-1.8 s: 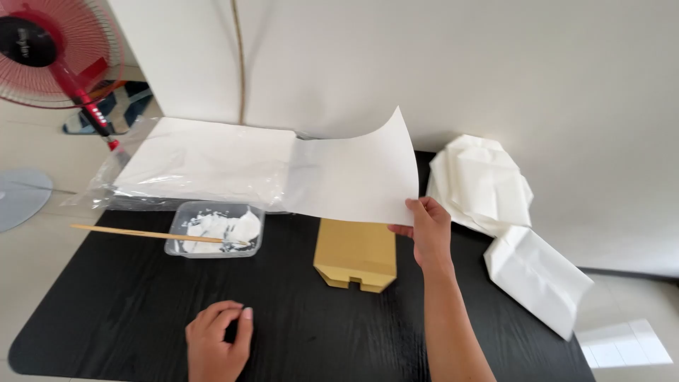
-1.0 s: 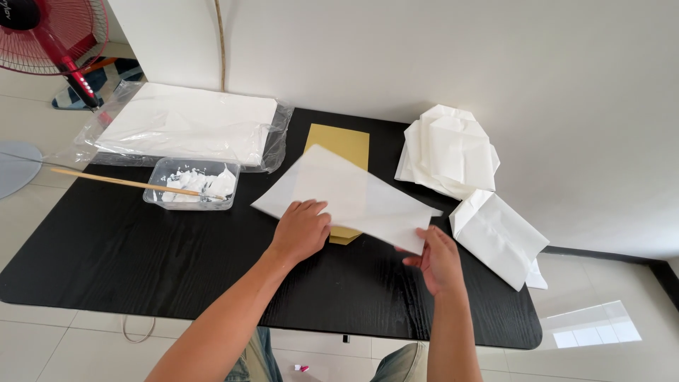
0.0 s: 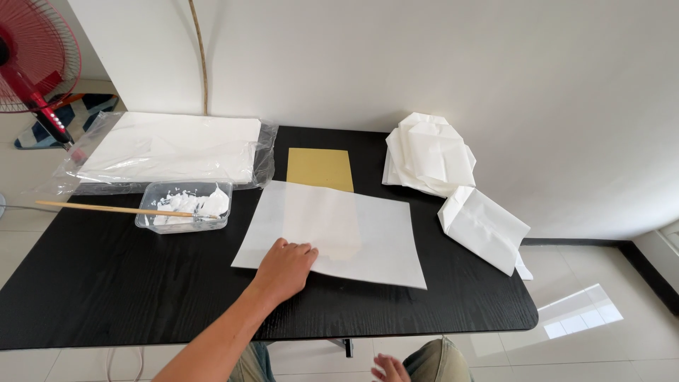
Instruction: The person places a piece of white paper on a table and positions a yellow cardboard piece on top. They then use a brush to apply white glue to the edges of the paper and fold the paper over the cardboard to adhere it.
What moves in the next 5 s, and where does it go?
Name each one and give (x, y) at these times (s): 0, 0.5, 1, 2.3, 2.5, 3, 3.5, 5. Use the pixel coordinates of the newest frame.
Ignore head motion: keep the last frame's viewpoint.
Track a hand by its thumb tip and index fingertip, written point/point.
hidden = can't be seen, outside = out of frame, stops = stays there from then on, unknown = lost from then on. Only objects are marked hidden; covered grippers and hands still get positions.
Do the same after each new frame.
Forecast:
white paper sheet: (331, 231) (329, 244) (310, 235) (323, 247) (321, 247) (330, 267) stops
yellow cardboard template: (319, 176) (319, 176) (306, 216) (478, 228) (389, 211) (326, 221) (324, 222) (332, 224)
left hand: (298, 260)/(310, 256) (289, 277)/(301, 266) (276, 251)/(282, 240) (327, 304)/(309, 271) (307, 292)/(304, 267) (305, 314)/(287, 270) (294, 313)/(278, 263) (312, 262)/(290, 209)
right hand: (385, 352)/(380, 357) (385, 324)/(378, 322) (355, 267)/(351, 262) (498, 334)/(528, 339) (420, 303)/(435, 296) (356, 281)/(359, 275) (349, 299)/(343, 277) (359, 239)/(373, 198)

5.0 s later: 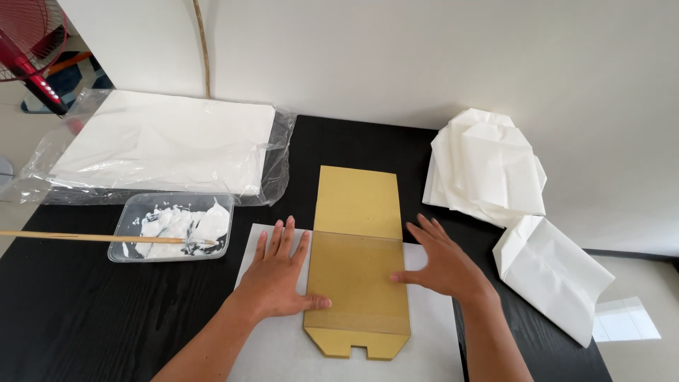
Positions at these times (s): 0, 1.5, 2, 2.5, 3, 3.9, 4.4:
white paper sheet: (350, 313) (346, 301) (343, 300) (346, 295) (342, 295) (344, 292) (346, 290)
left hand: (331, 306)/(307, 232) (358, 351)/(357, 309) (337, 332)/(335, 304) (337, 323)/(337, 298) (324, 335)/(296, 276) (320, 329)/(304, 284) (323, 329)/(296, 282)
right hand: (391, 280)/(411, 223) (420, 250)/(425, 235) stops

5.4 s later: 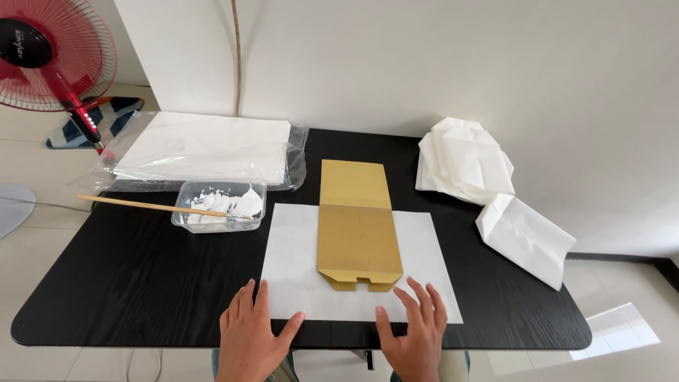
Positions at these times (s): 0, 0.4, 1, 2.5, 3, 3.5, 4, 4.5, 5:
left hand: (300, 312)/(262, 284) (299, 324)/(266, 280) (277, 323)/(271, 295) (308, 239)/(271, 235) (292, 237)/(270, 253) (294, 236)/(273, 252) (294, 232)/(276, 249) (297, 235)/(278, 251) (302, 232)/(288, 249)
right hand: (380, 309)/(395, 292) (391, 294)/(396, 272) (386, 285)/(380, 276) (389, 293)/(384, 279) (394, 287)/(389, 277) (393, 283)/(387, 275) (393, 285)/(382, 277) (388, 286)/(377, 276) (390, 289)/(377, 280)

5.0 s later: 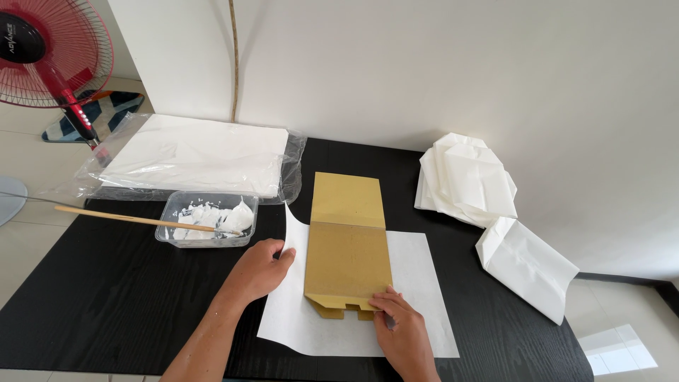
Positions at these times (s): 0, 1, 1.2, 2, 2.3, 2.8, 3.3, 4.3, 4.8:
white paper sheet: (355, 286) (372, 293) (371, 293) (362, 290) (352, 283) stops
yellow cardboard template: (348, 240) (350, 244) (353, 244) (347, 220) stops
left hand: (293, 250)/(276, 267) (332, 256)/(312, 264) (342, 265)/(326, 278) (336, 296)/(339, 255) (336, 300)/(339, 258) (317, 270)/(319, 240) (318, 307)/(323, 253) (332, 314)/(332, 251) (333, 315)/(340, 260)
right hand: (381, 312)/(369, 301) (377, 317)/(368, 310) (372, 322)/(366, 313) (368, 239)/(372, 221) (342, 246)/(346, 221) (344, 247)/(347, 224) (346, 246)/(348, 223) (346, 252)/(359, 214) (368, 228)/(369, 213)

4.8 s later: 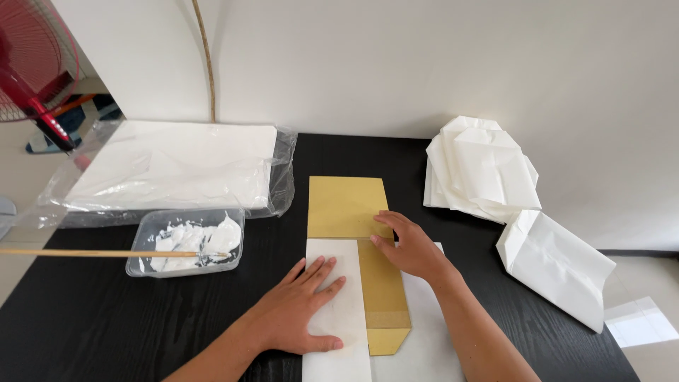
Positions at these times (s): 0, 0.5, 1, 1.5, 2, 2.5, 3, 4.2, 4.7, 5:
white paper sheet: (363, 313) (363, 313) (363, 313) (363, 313) (363, 313) (377, 328) (381, 324) (382, 328) stops
yellow cardboard template: (352, 230) (361, 246) (363, 248) (363, 254) (367, 263) (367, 263) (367, 263) (370, 266) (371, 270) (376, 269)
left hand: (342, 345)/(346, 277) (343, 351)/(349, 283) (342, 354)/(349, 284) (341, 356)/(351, 286) (339, 328)/(345, 287) (335, 271)/(324, 231) (334, 249)/(297, 212) (342, 272)/(332, 233) (333, 275)/(324, 239) (331, 273)/(328, 237)
right hand: (375, 237)/(375, 218) (357, 202)/(370, 182) (356, 190)/(373, 173) (349, 182)/(369, 189) (393, 222)/(402, 224) (405, 275)/(416, 260) (413, 263)/(409, 254) (415, 257)/(400, 243) (417, 258)/(404, 245) (417, 257)/(415, 229)

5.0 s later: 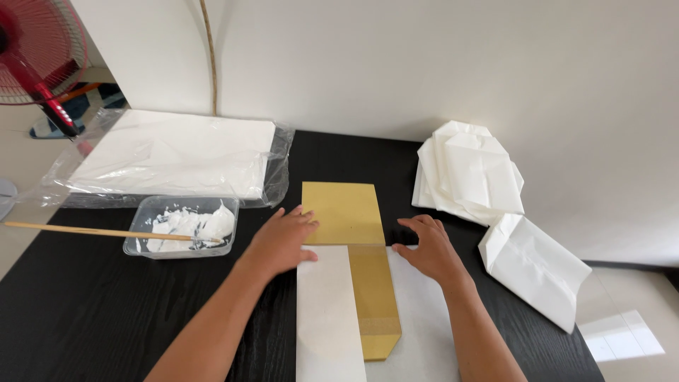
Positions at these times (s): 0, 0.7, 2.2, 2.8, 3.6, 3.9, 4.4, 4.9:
white paper sheet: (363, 316) (363, 316) (371, 310) (368, 309) (346, 304) (354, 306) (345, 306) (345, 305)
left hand: (317, 260)/(317, 227) (308, 360)/(314, 268) (337, 342)/(338, 252) (333, 339)/(335, 251) (336, 332)/(335, 249) (340, 320)/(335, 254) (335, 324)/(331, 253) (346, 311)/(343, 254)
right hand: (400, 249)/(400, 223) (368, 272)/(364, 240) (418, 346)/(463, 331) (430, 317)/(423, 317) (402, 308)/(380, 305) (398, 280)/(392, 253) (360, 284)/(363, 252) (341, 282)/(354, 249)

